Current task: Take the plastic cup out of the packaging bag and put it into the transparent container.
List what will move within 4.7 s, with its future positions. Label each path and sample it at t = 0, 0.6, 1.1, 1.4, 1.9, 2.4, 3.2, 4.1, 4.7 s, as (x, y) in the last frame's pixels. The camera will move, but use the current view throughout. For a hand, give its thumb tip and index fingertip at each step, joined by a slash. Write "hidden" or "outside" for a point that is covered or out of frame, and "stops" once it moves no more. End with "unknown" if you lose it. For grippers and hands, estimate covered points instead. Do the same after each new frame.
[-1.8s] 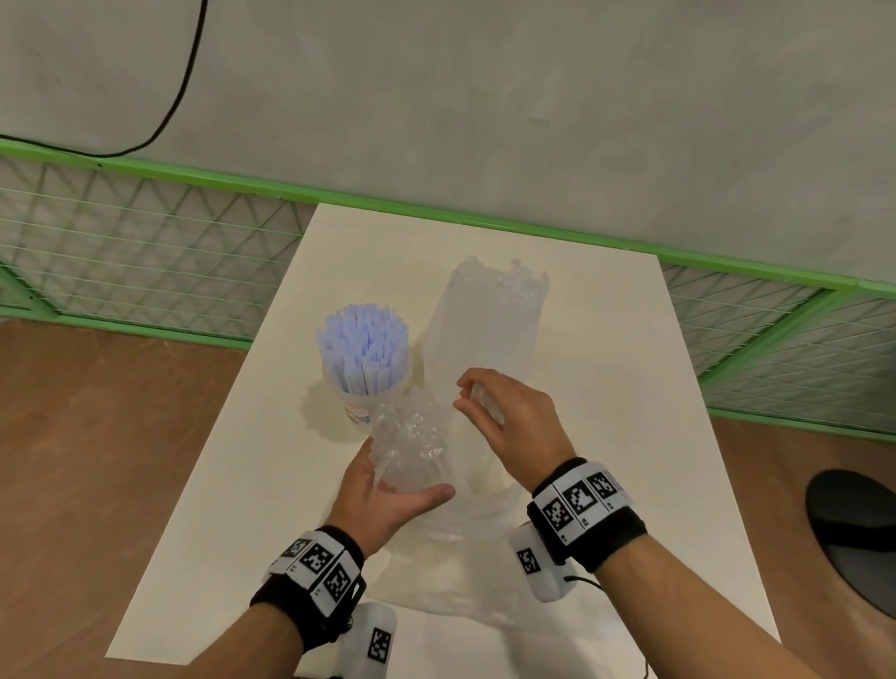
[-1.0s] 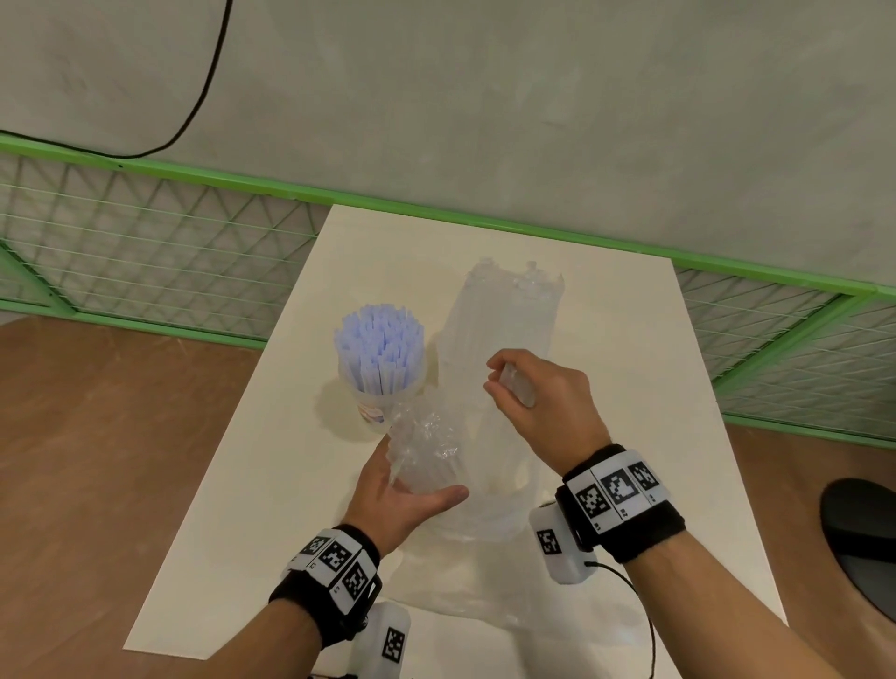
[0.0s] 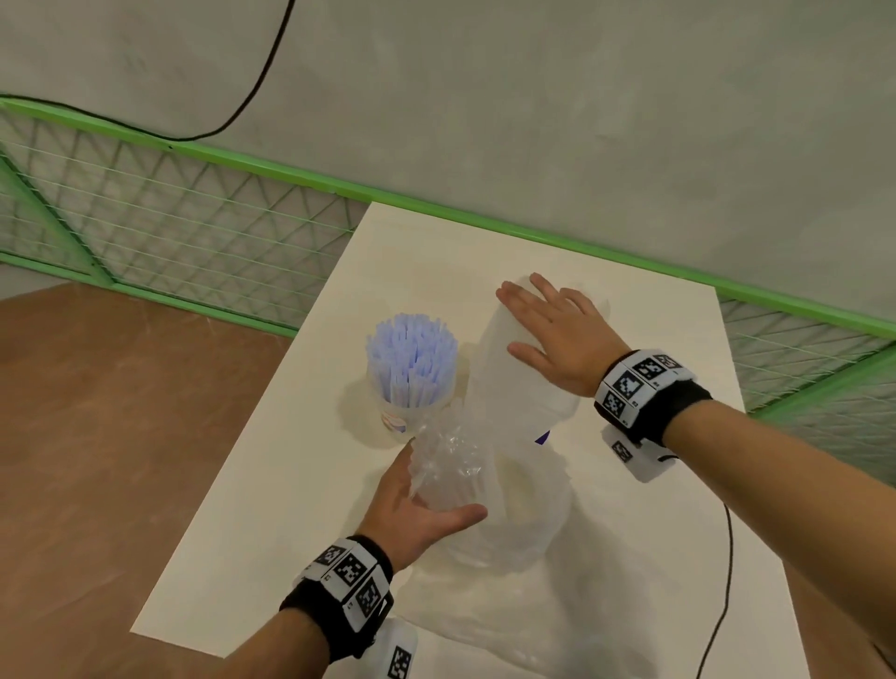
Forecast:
bundle of clear plastic straws: (451, 463) (452, 456) (451, 465) (459, 477) (442, 488) (452, 485) stops
handful of clear plastic straws: hidden hidden hidden hidden (502, 456) (504, 443) (622, 306) hidden hidden
left hand: (483, 513)/(455, 445) (480, 505)/(453, 441) (484, 516)/(458, 450) (488, 532)/(463, 453) (481, 538)/(458, 459) (483, 536)/(460, 461) (485, 531)/(456, 455) (483, 528)/(459, 458) (486, 523)/(452, 449)
right hand: (511, 342)/(504, 293) (501, 318)/(493, 281) (496, 414)/(442, 376) (487, 467)/(447, 417) (478, 461)/(472, 443) (474, 438)/(478, 428) (673, 200)/(699, 180) (496, 326)/(496, 302) (537, 391)/(493, 379)

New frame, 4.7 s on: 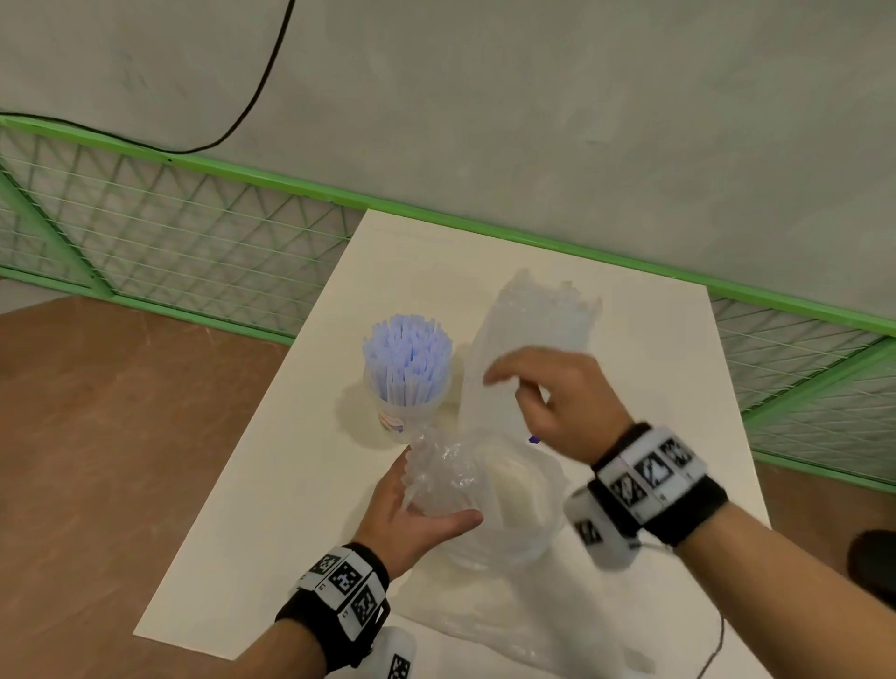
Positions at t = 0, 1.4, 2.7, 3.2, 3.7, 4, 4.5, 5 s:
handful of clear plastic straws: hidden (520, 462) (585, 322) hidden hidden hidden hidden hidden
left hand: (482, 516)/(448, 446) (489, 522)/(457, 450) (485, 520)/(451, 447) (480, 512)/(448, 443) (479, 510)/(453, 445) (487, 522)/(459, 462) (476, 508)/(456, 464) (479, 502)/(458, 455)
right hand: (528, 384)/(486, 375) (487, 452)/(486, 445) (584, 266)/(595, 253) (506, 356)/(493, 312) (461, 491)/(436, 416) (457, 498)/(452, 462) (467, 478)/(465, 472) (461, 487)/(462, 438)

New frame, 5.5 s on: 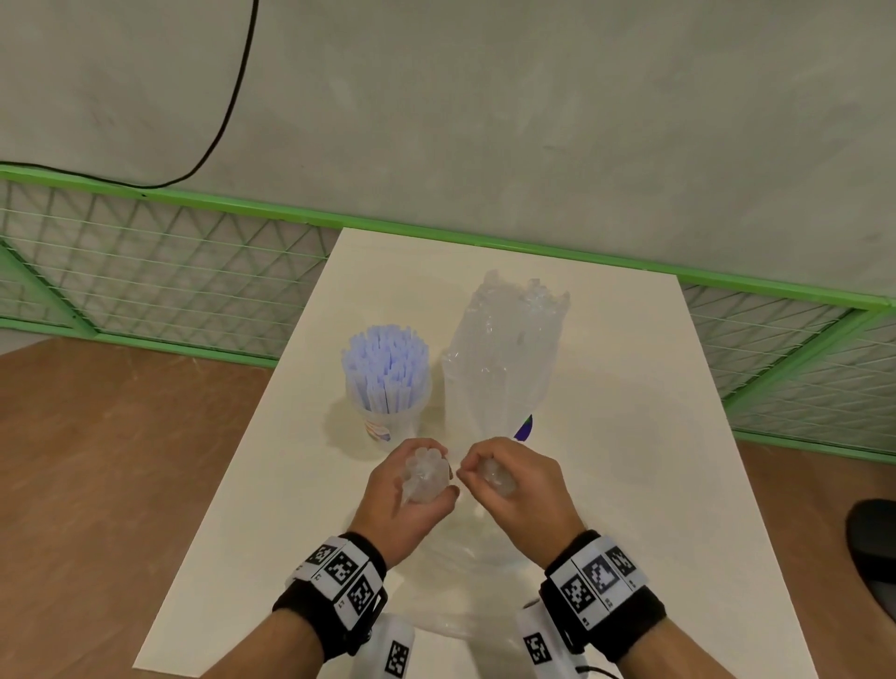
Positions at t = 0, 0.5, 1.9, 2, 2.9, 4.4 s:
handful of clear plastic straws: (496, 476) (519, 452) (550, 278) (553, 278) hidden hidden
left hand: (457, 491)/(446, 458) (447, 482)/(441, 465) (446, 477)/(439, 465) (446, 476)/(439, 465) (450, 474)/(443, 464) (468, 480)/(447, 457)
right hand: (465, 476)/(468, 472) (484, 449)/(488, 440) (579, 168)/(588, 145) (586, 165)/(597, 141) (489, 357)/(476, 336) (427, 451)/(418, 397)

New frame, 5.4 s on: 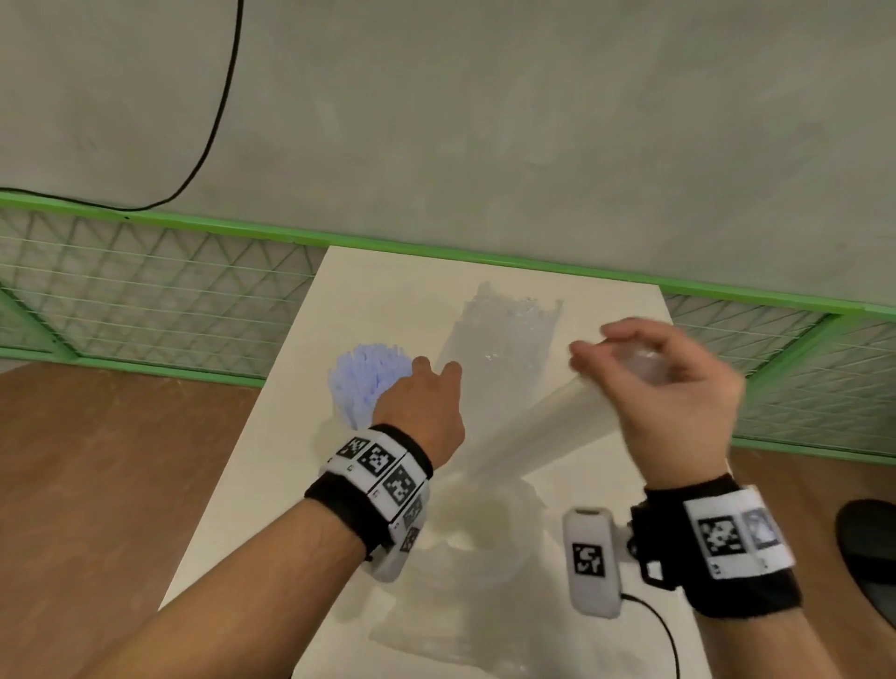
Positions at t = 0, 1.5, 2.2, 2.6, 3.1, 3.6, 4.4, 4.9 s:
bundle of clear plastic straws: (557, 423) (510, 355) (495, 368) hidden hidden hidden hidden hidden
left hand: (441, 403)/(450, 365) (515, 394)/(507, 334) (502, 386)/(492, 354) (478, 398)/(494, 364) (469, 396)/(476, 362) (478, 338)/(476, 309) (493, 335)/(485, 299) (492, 343)/(474, 309)
right hand: (577, 348)/(601, 334) (480, 363)/(487, 339) (501, 376)/(501, 338) (493, 410)/(488, 373) (504, 388)/(490, 373) (525, 324)/(512, 317) (502, 324)/(527, 304) (520, 338)/(517, 296)

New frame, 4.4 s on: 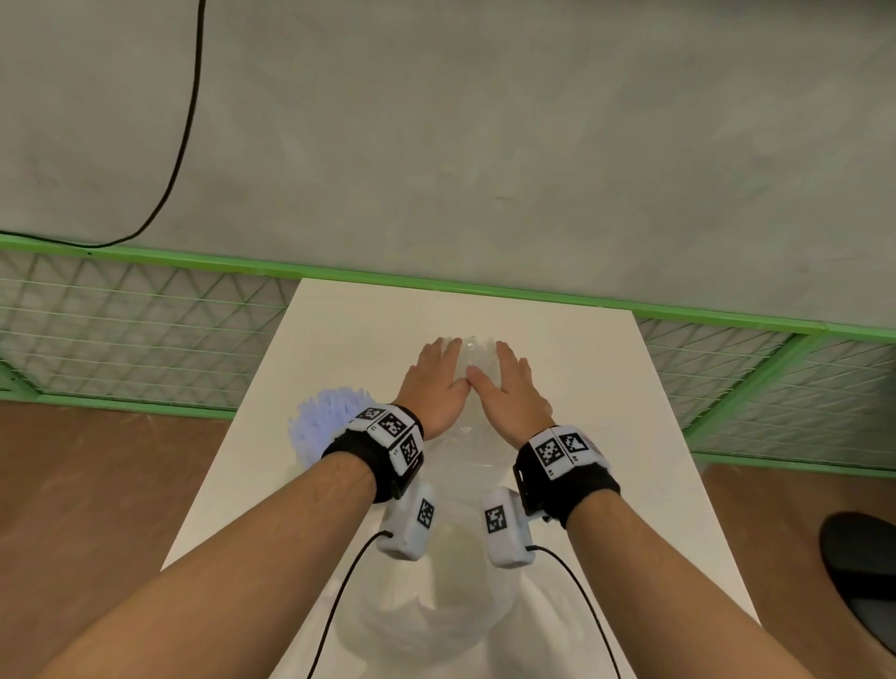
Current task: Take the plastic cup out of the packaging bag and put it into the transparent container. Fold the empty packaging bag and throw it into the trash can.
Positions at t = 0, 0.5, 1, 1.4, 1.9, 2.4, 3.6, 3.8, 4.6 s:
translucent plastic packaging bag: (438, 585) (438, 585) (438, 585) (438, 585) (438, 585) (438, 585) (415, 575) (393, 576) (595, 607)
left hand: (462, 375)/(455, 337) (461, 384)/(442, 349) (467, 384)/(470, 343) (472, 375)/(464, 329) (452, 422)/(454, 380) (459, 374)/(462, 340) (321, 559)/(372, 525) (317, 541)/(360, 488) (516, 537)/(520, 546)
right hand: (471, 364)/(498, 340) (490, 377)/(486, 334) (485, 379)/(488, 341) (480, 412)/(485, 372) (467, 388)/(473, 348) (474, 374)/(483, 341) (544, 538)/(529, 539) (489, 555)/(496, 550) (641, 503)/(647, 477)

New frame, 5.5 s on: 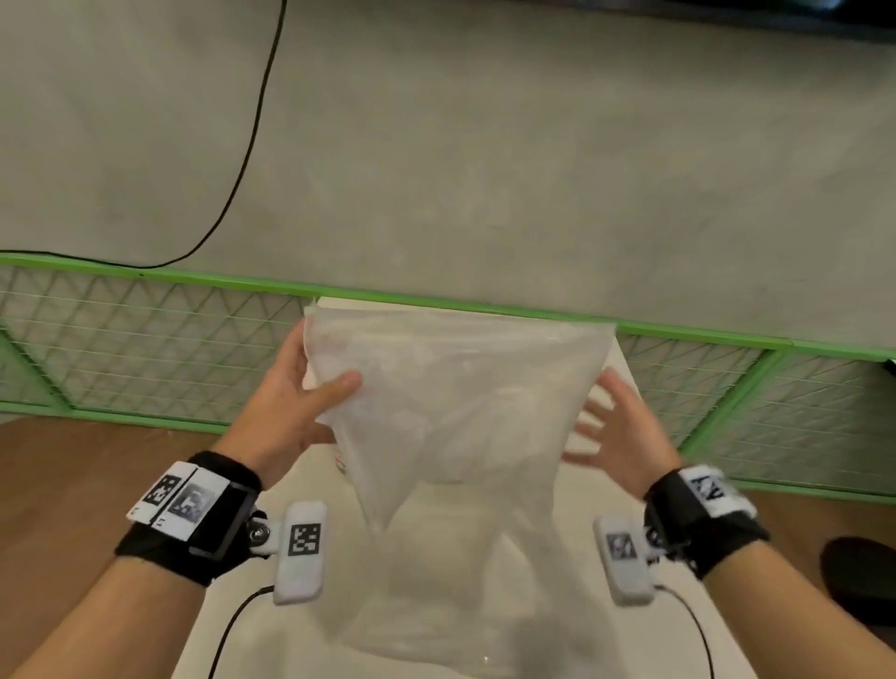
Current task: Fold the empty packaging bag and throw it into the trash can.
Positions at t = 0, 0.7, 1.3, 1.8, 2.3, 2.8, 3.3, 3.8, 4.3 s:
translucent plastic packaging bag: (459, 399) (445, 363) (455, 386) (469, 357) (445, 397) (440, 416) (462, 394) (476, 413) (483, 377)
left hand: (364, 378)/(341, 315) (361, 428)/(340, 325) (346, 440)/(360, 329) (405, 473)/(418, 320) (435, 406)/(431, 336) (392, 404)/(373, 313) (398, 390)/(420, 390) (387, 371)/(397, 384) (437, 424)/(444, 354)
right hand: (602, 367)/(575, 370) (557, 389)/(576, 337) (542, 444)/(589, 340) (509, 397)/(585, 328) (487, 396)/(484, 314) (513, 336)/(540, 336) (510, 397)/(490, 378) (555, 404)/(532, 397) (570, 346)/(541, 306)

